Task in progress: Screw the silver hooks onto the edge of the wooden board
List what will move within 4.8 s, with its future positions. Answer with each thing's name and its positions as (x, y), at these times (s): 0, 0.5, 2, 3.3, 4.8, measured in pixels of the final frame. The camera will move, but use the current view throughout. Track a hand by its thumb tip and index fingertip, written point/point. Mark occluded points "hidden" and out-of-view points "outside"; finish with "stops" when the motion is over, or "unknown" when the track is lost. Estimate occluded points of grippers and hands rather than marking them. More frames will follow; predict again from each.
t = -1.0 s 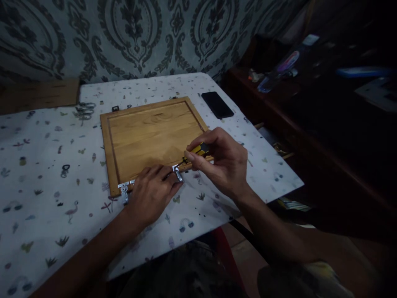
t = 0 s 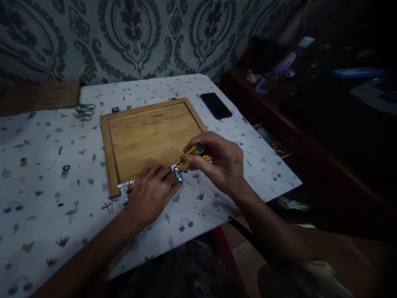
right hand: (181, 155)/(185, 150) (178, 156)/(184, 151) (187, 156)/(192, 150) (194, 160)/(195, 153) (191, 154)/(188, 148)

